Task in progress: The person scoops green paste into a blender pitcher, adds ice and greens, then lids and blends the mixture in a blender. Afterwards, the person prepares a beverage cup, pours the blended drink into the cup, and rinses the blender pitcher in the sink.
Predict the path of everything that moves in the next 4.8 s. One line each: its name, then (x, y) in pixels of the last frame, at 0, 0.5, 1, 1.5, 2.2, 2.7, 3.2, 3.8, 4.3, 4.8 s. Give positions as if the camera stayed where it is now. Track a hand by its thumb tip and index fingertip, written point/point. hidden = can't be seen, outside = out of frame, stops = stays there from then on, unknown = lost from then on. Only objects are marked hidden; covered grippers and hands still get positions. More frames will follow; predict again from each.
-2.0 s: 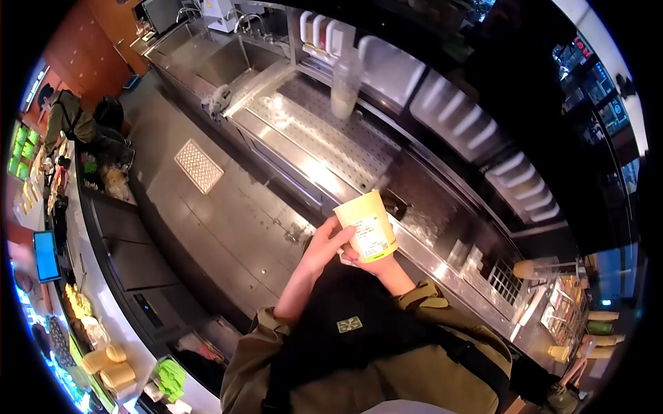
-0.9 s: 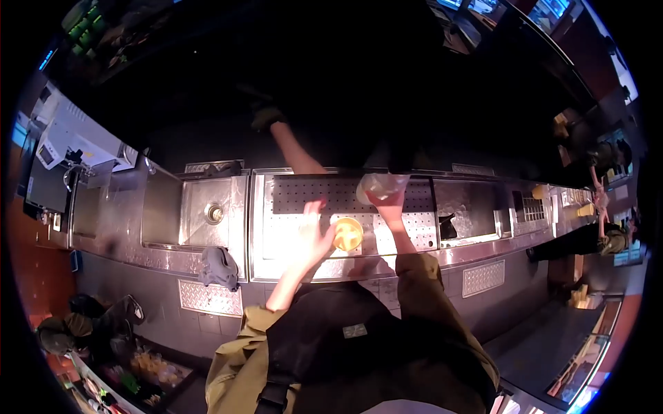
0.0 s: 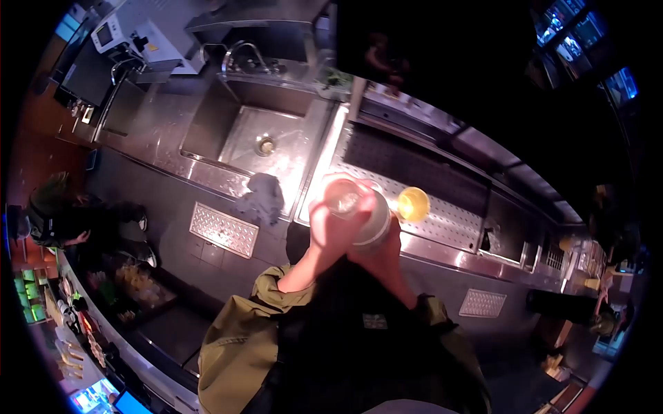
yellow paper cup with label: (412, 204) (412, 204) (412, 204) (407, 209) (242, 141) (238, 137) (242, 140) (241, 138) (238, 135) (239, 142)
clear plastic shaker: (368, 219) (281, 165) (395, 260) (428, 257) (263, 143) (242, 134) (250, 139) (247, 136) (248, 142) (240, 148)
clear shaker lid: (346, 200) hidden hidden hidden (268, 130) stops
left hand: (371, 200)/(364, 190) (260, 132)/(262, 134) (338, 177)/(340, 161) (403, 226)/(404, 186) (239, 153)/(234, 121) (234, 149)/(232, 117) (237, 151)/(235, 120) (237, 148)/(234, 120) (233, 147)/(230, 120) (234, 157)/(228, 127)
right hand: (346, 238)/(361, 213) (255, 183)/(289, 143) (362, 260)/(419, 263) (410, 279)/(454, 244) (264, 160)/(269, 121) (240, 146)/(247, 114) (250, 151)/(258, 120) (242, 147)/(255, 118) (238, 155)/(255, 124) (230, 163)/(247, 128)

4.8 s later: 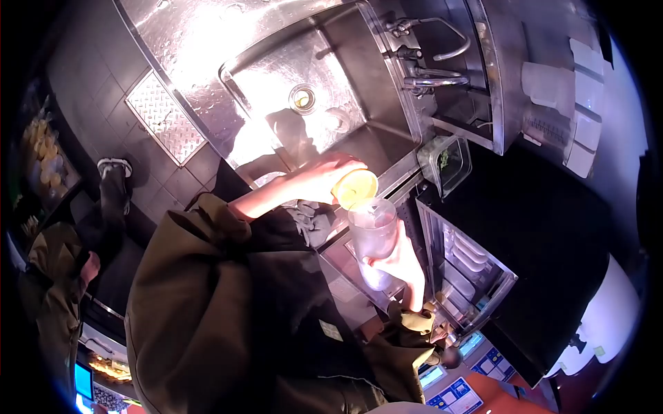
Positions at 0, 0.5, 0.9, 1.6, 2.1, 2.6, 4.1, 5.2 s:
yellow paper cup with label: (354, 189) (351, 186) (339, 174) hidden hidden hidden hidden hidden
clear plastic shaker: (374, 238) (374, 236) (376, 204) hidden hidden hidden hidden hidden
left hand: (337, 202)/(365, 168) (336, 200)/(361, 165) (331, 187)/(339, 137) unknown
right hand: (368, 266)/(394, 220) (364, 261)/(398, 218) (360, 217)/(406, 192) (296, 129)/(308, 126) outside unknown

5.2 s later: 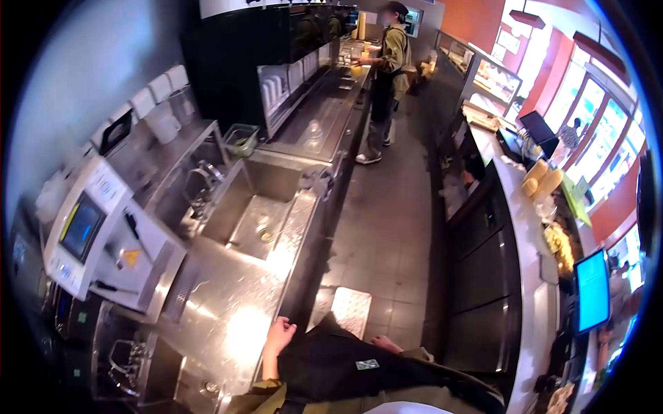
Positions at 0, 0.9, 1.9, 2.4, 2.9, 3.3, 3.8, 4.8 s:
yellow paper cup with fruit toppings: hidden hidden (367, 56) (367, 56) (363, 57) (388, 54) (426, 74) (471, 181)
left hand: (296, 327)/(287, 321) (401, 201)/(390, 204) (483, 67)/(487, 67) (411, 59)/(407, 59) (368, 56)/(361, 56) (393, 53)/(386, 49) (430, 70)/(426, 69) (475, 157)/(484, 169)
right hand: (371, 339)/(372, 342) (439, 244)/(436, 250) (458, 141)/(457, 143) (440, 105)/(439, 106) (435, 96)/(434, 98) (420, 85)/(420, 87) (423, 103)/(424, 105) (482, 165)/(477, 172)

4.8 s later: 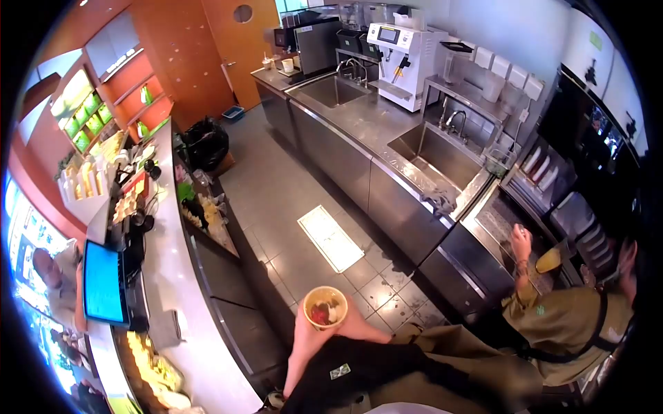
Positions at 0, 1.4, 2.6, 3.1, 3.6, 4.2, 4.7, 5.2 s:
yellow paper cup with fruit toppings: (325, 308) (376, 117) (376, 117) (376, 117) (376, 117) (376, 117) (376, 117) (363, 103)
clear blender pitcher: hidden hidden (331, 48) (323, 72) (319, 69) (323, 78) (330, 89) (346, 86)
black square pitcher lid: hidden hidden (347, 57) (334, 83) (326, 75) (321, 79) (327, 123) (327, 123)
left hand: (341, 323)/(313, 296) (351, 30)/(353, 21) (367, 16)/(369, 9) (328, 43)/(331, 40) (313, 61)/(313, 60) (322, 62)/(324, 66) (351, 104)/(355, 103) (358, 102)/(366, 95)
right hand: (322, 324)/(322, 300) (354, 125)/(361, 127) (335, 45)/(336, 47) (317, 73)/(321, 74) (312, 72)/(315, 72) (314, 81)/(313, 81) (319, 87)/(321, 89) (339, 82)/(341, 79)

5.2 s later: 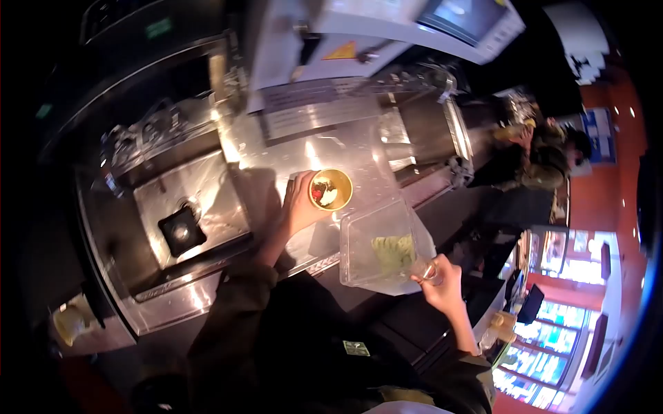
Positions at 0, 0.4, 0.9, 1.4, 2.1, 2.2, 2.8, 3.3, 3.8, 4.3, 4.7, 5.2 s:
yellow paper cup with fruit toppings: (329, 190) (193, 213) (205, 213) (208, 214) (215, 214) (215, 214) (211, 215) (208, 215) (210, 211) (210, 213) (216, 213) (215, 209)
clear blender pitcher: (385, 248) (222, 210) (201, 203) (198, 201) (198, 203) (192, 205) (197, 202) (190, 212) (189, 208) (203, 206) (211, 209) (212, 215)
left hand: (334, 206)/(319, 173) (194, 225)/(180, 198) (205, 221)/(196, 196) (211, 221)/(199, 196) (215, 215)/(210, 196) (216, 217)/(211, 197) (209, 226)/(197, 199) (209, 227)/(193, 201) (210, 223)/(194, 196) (211, 225)/(195, 197) (217, 226)/(194, 200) (215, 222)/(195, 193)
right hand: (414, 275)/(430, 273) (240, 224)/(235, 212) (198, 230)/(193, 222) (196, 225)/(194, 223) (197, 229)/(194, 225) (191, 233)/(188, 228) (206, 221)/(202, 220) (202, 221)/(196, 221) (201, 221)/(196, 220) (223, 219)/(209, 210) (231, 215)/(221, 203) (229, 218)/(225, 203)

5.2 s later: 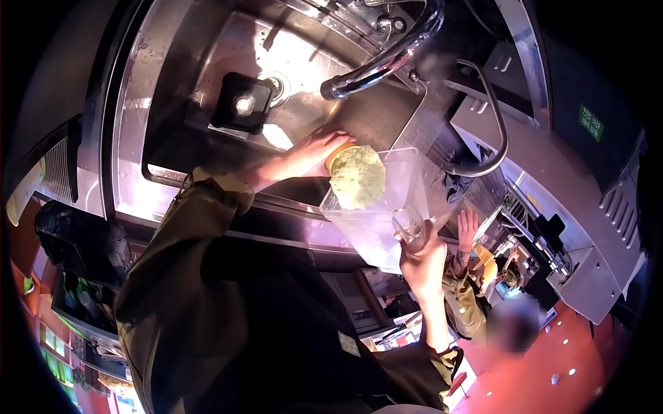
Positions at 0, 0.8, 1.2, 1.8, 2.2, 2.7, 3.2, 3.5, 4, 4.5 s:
yellow paper cup with fruit toppings: (344, 159) (340, 165) (338, 156) (357, 148) (399, 185) (392, 188) (374, 187) (338, 164) (335, 149) (319, 144)
clear blender pitcher: (379, 207) (378, 225) (383, 224) (387, 244) (394, 270) (394, 272) (401, 266) (391, 225) (389, 199) (385, 210)
left hand: (334, 172)/(354, 137) (332, 174)/(349, 143) (329, 167)/(345, 126) (350, 167)/(363, 119) (387, 198)/(415, 164) (377, 202)/(406, 165) (358, 201)/(388, 165) (327, 174)/(350, 140) (328, 166)/(344, 130) (313, 144)/(330, 119)
right hand: (405, 241)/(416, 229) (400, 257)/(413, 249) (399, 272)/(409, 275) (396, 292)/(405, 296) (400, 315)/(407, 320) (398, 316)/(408, 318) (415, 314)/(423, 314) (408, 276)/(418, 266) (409, 245)/(411, 236) (421, 254)/(428, 235)

